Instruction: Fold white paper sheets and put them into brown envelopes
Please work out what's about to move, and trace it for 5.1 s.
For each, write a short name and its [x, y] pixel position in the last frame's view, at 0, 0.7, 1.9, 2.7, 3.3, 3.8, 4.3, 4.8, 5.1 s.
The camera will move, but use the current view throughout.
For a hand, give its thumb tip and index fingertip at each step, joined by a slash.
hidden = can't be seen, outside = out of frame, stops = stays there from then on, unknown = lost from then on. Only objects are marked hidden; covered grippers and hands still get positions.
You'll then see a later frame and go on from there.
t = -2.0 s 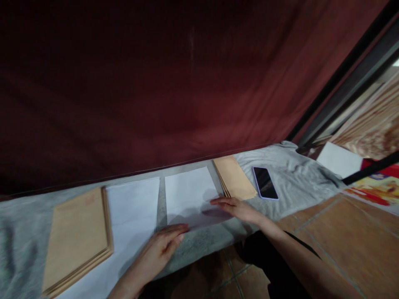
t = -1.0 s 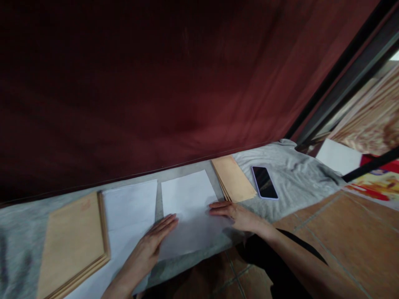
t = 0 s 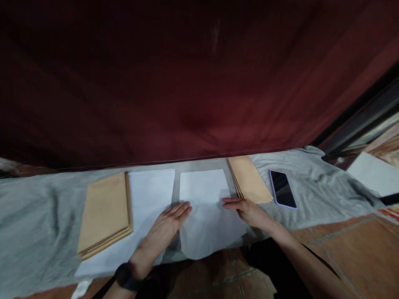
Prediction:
white paper sheet: [208, 208] [211, 208] [205, 187] [205, 191] [204, 186] [202, 184] stops
left hand: [174, 223]/[193, 211] [182, 224]/[198, 212] [187, 204]/[188, 203] [184, 203]/[182, 212] [183, 186]/[181, 189] [184, 183]/[180, 181] [184, 186]/[185, 182] [183, 187]/[188, 183] [192, 187]/[193, 178]
right hand: [236, 211]/[222, 208] [238, 210]/[225, 209] [227, 200]/[223, 198] [228, 201]/[226, 204] [224, 184]/[226, 185] [223, 179]/[225, 178] [221, 182]/[223, 171] [205, 191]/[204, 179] [205, 192]/[205, 180]

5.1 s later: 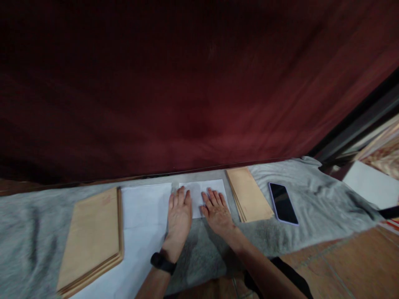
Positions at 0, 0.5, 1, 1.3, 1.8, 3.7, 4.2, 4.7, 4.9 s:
white paper sheet: [200, 197] [203, 196] [203, 198] [204, 198] [203, 198] [207, 211] [206, 215] stops
left hand: [190, 203]/[191, 193] [203, 208]/[201, 195] [199, 211]/[195, 196] [200, 211]/[196, 196] [200, 211]/[196, 197] [212, 237]/[214, 216] [204, 227]/[206, 209] [195, 208]/[192, 194] [200, 212]/[198, 197]
right hand: [204, 207]/[203, 194] [208, 207]/[205, 194] [211, 207]/[214, 193] [211, 208]/[214, 193] [217, 210]/[220, 196] [220, 208]/[219, 210] [204, 215]/[201, 202] [207, 210]/[208, 195] [211, 207]/[209, 195]

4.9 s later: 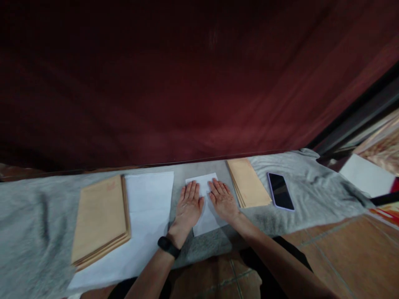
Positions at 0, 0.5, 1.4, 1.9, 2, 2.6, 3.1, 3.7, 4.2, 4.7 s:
left hand: [202, 199]/[199, 185] [219, 227]/[218, 208] [225, 246]/[232, 227] [217, 236]/[220, 214] [212, 229]/[213, 207] [198, 200]/[192, 185] [196, 197]/[190, 184] [211, 226]/[211, 204] [204, 233]/[210, 214] [201, 234]/[210, 215]
right hand: [211, 195]/[210, 183] [213, 193]/[211, 183] [200, 190]/[200, 179] [209, 188]/[212, 175] [210, 189]/[212, 176] [210, 199]/[214, 183] [211, 229]/[208, 206] [216, 232]/[211, 206] [222, 232]/[213, 209] [226, 227]/[212, 212]

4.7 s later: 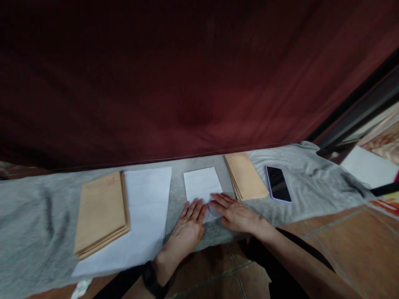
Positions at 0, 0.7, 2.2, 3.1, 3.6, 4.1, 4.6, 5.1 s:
left hand: [198, 226]/[207, 208] [200, 222]/[207, 208] [193, 199]/[194, 202] [189, 193]/[188, 198] [189, 192]/[187, 196] [189, 192]/[187, 193] [189, 191]/[186, 192] [203, 192]/[201, 181]
right hand: [222, 220]/[209, 205] [225, 210]/[212, 200] [219, 193]/[217, 192] [218, 188]/[221, 175] [218, 187]/[218, 178] [209, 189]/[206, 179] [203, 195]/[203, 183] [207, 196]/[203, 183]

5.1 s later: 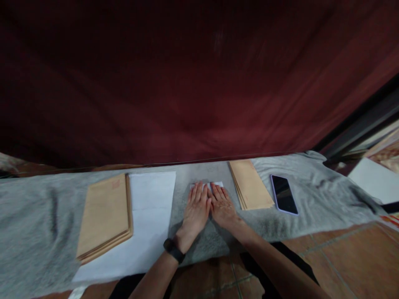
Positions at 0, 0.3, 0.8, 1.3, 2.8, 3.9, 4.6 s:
left hand: [207, 199]/[205, 187] [213, 201]/[204, 187] [207, 202]/[198, 187] [203, 203]/[200, 188] [200, 201]/[193, 188] [195, 191]/[188, 181] [194, 194]/[187, 179]
right hand: [210, 202]/[207, 189] [212, 202]/[207, 189] [216, 199]/[218, 185] [207, 202]/[205, 188] [214, 208]/[218, 190] [216, 198]/[212, 189] [220, 195]/[220, 196]

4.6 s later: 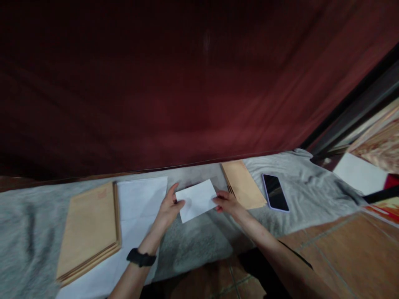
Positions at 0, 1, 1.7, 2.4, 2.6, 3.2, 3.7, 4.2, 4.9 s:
white paper sheet: [197, 200] [198, 199] [198, 200] [199, 201] [200, 201] [198, 201] [201, 197] [206, 186] [199, 204]
left hand: [186, 199]/[179, 184] [204, 211]/[205, 195] [196, 211]/[196, 195] [198, 211]/[187, 195] [198, 211]/[187, 195] [198, 210]/[187, 195] [199, 209]/[189, 194] [191, 199]/[181, 186] [185, 198]/[181, 187]
right hand: [213, 198]/[214, 199] [205, 203]/[204, 192] [201, 210]/[200, 195] [209, 209]/[211, 191] [210, 207]/[214, 190] [212, 203]/[212, 190] [215, 196]/[212, 195] [220, 193]/[217, 191] [197, 225]/[188, 213]

